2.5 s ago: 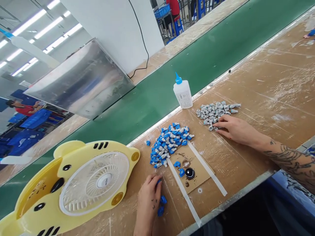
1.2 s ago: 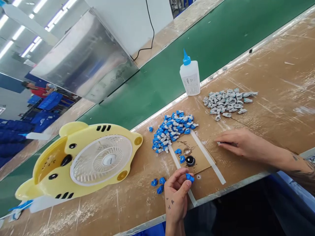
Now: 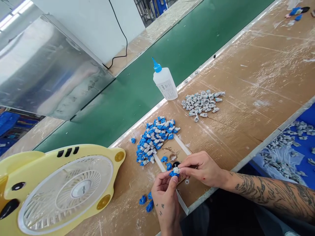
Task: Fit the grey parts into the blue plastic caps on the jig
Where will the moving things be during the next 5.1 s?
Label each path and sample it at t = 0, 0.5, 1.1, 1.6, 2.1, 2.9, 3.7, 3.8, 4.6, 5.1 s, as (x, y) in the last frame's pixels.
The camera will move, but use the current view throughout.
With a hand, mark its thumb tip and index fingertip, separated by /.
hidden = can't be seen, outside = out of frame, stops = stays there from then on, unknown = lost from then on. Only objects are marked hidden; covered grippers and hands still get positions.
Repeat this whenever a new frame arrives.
blue plastic cap: (174, 174) (172, 174) (134, 142) stops
small grey part: (176, 170) (175, 173) (138, 140) stops
blue plastic cap: (143, 200) (143, 200) (143, 200) (143, 200) (137, 195) (167, 183) (173, 171) (174, 170) (172, 173) (167, 170)
small grey part: (196, 119) (196, 119) (196, 119) (196, 119) (194, 122) (188, 145) (188, 155) (188, 155) (175, 170) (171, 170)
left hand: (176, 174)/(172, 173) (175, 175)/(172, 173) (134, 142)/(136, 140) (131, 182)/(134, 175) (139, 195)/(137, 189) (167, 186)/(164, 179) (176, 175)/(173, 169) (176, 173)/(176, 168) (172, 174)/(167, 172) (170, 172)/(167, 170)
right hand: (177, 171)/(176, 172) (174, 175)/(174, 179) (198, 136)/(196, 139) (198, 124)/(198, 129) (195, 122)/(194, 124) (190, 146)/(187, 147) (190, 154)/(187, 156) (189, 155)/(186, 157) (176, 172)/(173, 173) (170, 172)/(170, 174)

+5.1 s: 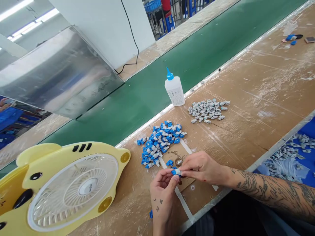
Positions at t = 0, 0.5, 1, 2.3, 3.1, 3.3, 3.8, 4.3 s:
blue plastic cap: (175, 172) (137, 148) (140, 142) stops
small grey part: (179, 172) (139, 148) (142, 143) hidden hidden hidden hidden hidden
blue plastic cap: (154, 201) (154, 201) (154, 202) (175, 183) (178, 176) (180, 173) stops
small grey part: (193, 121) (193, 121) (194, 122) (198, 157) (196, 157) (195, 158) (187, 166) (182, 170)
left hand: (179, 174)/(175, 173) (136, 150)/(137, 146) (158, 200)/(157, 190) (171, 184)/(171, 185) (183, 178)/(180, 173) (182, 173)/(182, 167) (180, 174)/(174, 172) (180, 172)/(177, 170)
right hand: (179, 174)/(178, 176) (199, 130)/(194, 128) (204, 123)/(200, 124) (198, 158)/(195, 157) (197, 156)/(194, 159) (196, 157)/(194, 159) (188, 167)/(186, 169) (183, 171)/(181, 174)

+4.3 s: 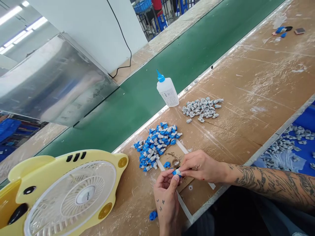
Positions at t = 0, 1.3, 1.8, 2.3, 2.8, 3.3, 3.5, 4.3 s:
blue plastic cap: (176, 174) (137, 146) (137, 146) (137, 146) (137, 146) (137, 146) (137, 146) hidden
blue plastic cap: (153, 215) (160, 205) (170, 185) (174, 184) (177, 176) (176, 177) (178, 177) (159, 168)
small grey part: (189, 121) (186, 126) (188, 164) (190, 164) (191, 163) (184, 169) (181, 174) (160, 171)
left hand: (177, 174)/(174, 172) (162, 208)/(159, 199) (169, 189)/(166, 181) (176, 183)/(171, 180) (178, 177)/(179, 173) (179, 177)/(174, 176) (179, 178)/(175, 177) (159, 174)/(157, 168)
right hand: (178, 173)/(177, 176) (187, 128)/(183, 129) (189, 164)/(187, 165) (191, 163)/(188, 165) (192, 164)/(189, 166) (185, 170)/(184, 171) (182, 176)/(181, 177) (161, 172)/(161, 172)

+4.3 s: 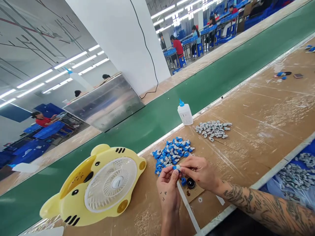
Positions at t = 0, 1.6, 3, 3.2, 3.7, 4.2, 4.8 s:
pile of assembled blue and grey pieces: (171, 153) (161, 137) (156, 145) (156, 145) (156, 145) hidden hidden
left hand: (177, 169)/(174, 168) (164, 142)/(156, 134) outside outside outside outside outside
right hand: (179, 167)/(177, 170) (166, 144)/(163, 129) outside outside outside unknown

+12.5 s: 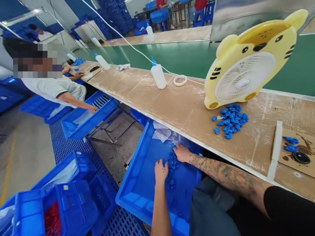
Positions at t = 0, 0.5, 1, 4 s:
handful of blue plastic caps: (172, 165) (169, 169) (179, 187) (182, 150)
left hand: (168, 161)/(164, 158) (181, 168)/(184, 162) (171, 171)/(169, 170) unknown
right hand: (173, 156)/(173, 151) (179, 153)/(180, 148) (178, 169)/(179, 164) (181, 146)/(179, 142)

